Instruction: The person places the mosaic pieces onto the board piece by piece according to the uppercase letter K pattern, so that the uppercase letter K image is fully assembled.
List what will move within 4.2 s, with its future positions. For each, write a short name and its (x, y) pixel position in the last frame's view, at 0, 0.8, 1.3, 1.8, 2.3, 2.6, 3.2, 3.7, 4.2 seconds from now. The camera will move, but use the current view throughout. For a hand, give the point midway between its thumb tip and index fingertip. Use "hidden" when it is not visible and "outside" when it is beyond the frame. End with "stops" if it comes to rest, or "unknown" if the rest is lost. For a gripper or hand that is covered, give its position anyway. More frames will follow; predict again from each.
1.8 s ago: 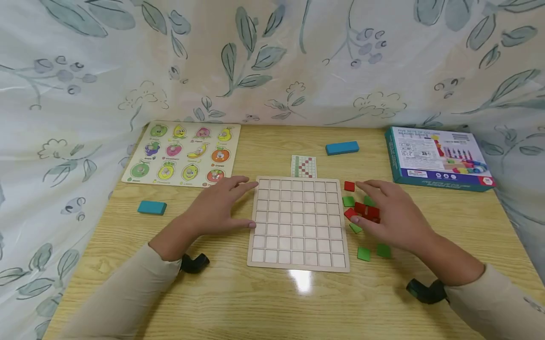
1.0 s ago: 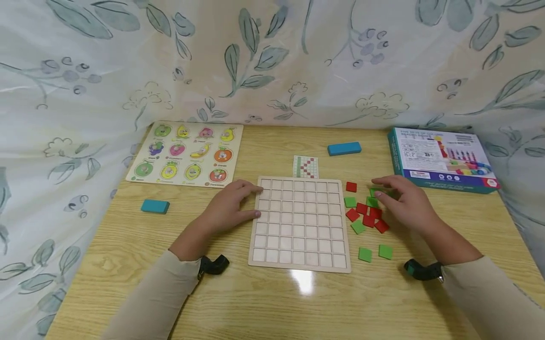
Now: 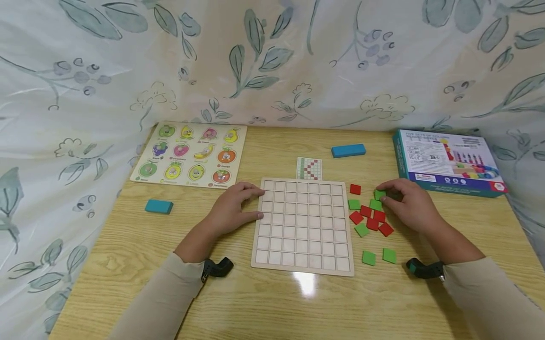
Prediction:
green square mosaic tile: (379, 195) (378, 197) (374, 194) (362, 191) (350, 187) (340, 184) (313, 184) (295, 186) (280, 186)
right hand: (385, 194) (386, 190) (382, 186) (368, 185) (354, 181) (345, 178) (318, 178) (298, 180) (283, 180)

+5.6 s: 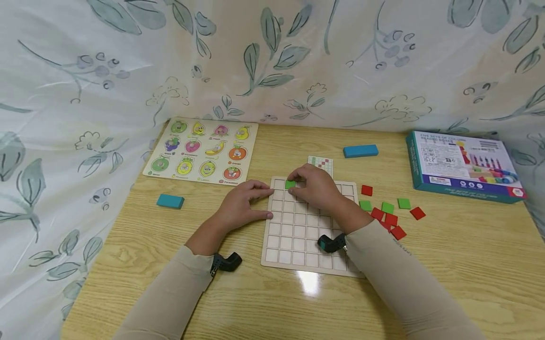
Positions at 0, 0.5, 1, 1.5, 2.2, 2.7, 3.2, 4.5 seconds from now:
right hand: (290, 186) (290, 184) (294, 181) (309, 186) (337, 192) (357, 198) (366, 203) (365, 206)

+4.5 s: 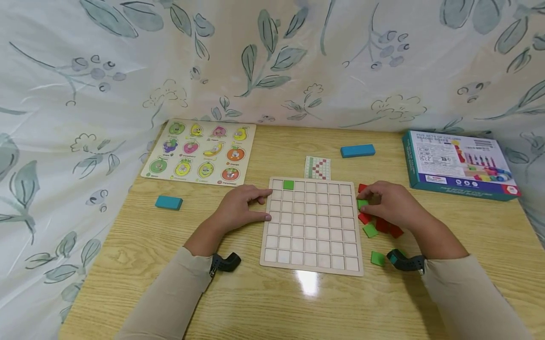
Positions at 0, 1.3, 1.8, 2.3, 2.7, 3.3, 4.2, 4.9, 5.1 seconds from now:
green square mosaic tile: (363, 203) (347, 199) (332, 198) (317, 197) (306, 197) (292, 194) stops
right hand: (362, 205) (350, 194) (332, 193) (318, 192) (308, 192) (293, 190) (288, 194) (290, 196) (295, 196)

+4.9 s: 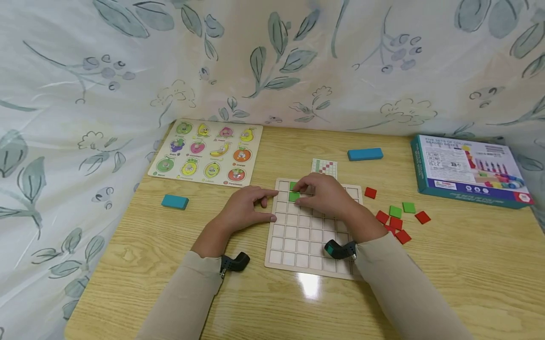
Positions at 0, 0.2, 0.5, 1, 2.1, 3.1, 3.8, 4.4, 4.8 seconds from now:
green square mosaic tile: (407, 264) (407, 264) (407, 264) (407, 264) (407, 264) (407, 261) (398, 253) (371, 235) (348, 224)
right hand: (297, 198) (302, 199) (308, 202) (331, 208) (398, 242) (405, 264) (397, 255) (371, 237) (348, 227)

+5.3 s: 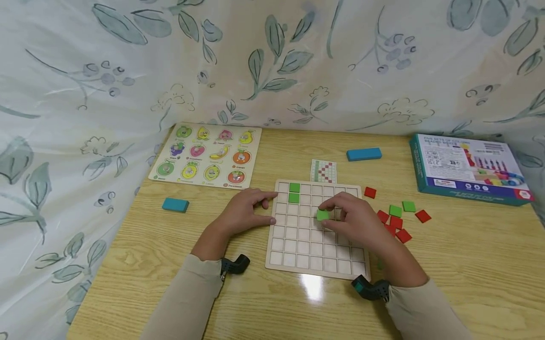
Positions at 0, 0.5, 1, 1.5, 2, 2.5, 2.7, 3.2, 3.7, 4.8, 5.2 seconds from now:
green square mosaic tile: (323, 214) (308, 209) (298, 210) (292, 209) stops
right hand: (324, 218) (309, 211) (297, 212) (292, 211) (292, 212) (293, 212) (295, 212) (309, 218) (327, 225) (373, 251) (384, 263)

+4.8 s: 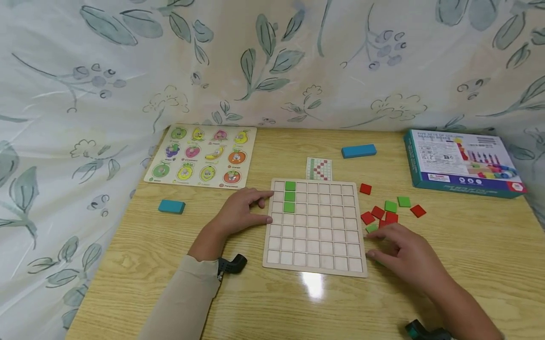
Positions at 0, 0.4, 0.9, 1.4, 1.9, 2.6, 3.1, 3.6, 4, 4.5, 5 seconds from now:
green square mosaic tile: hidden (381, 257) (381, 257) (379, 256) (362, 246) (339, 237) (318, 229) (301, 223) (292, 220) stops
right hand: (369, 248) (379, 259) (380, 261) (378, 258) (361, 249) (338, 241) (317, 232) (301, 227) (292, 222) stops

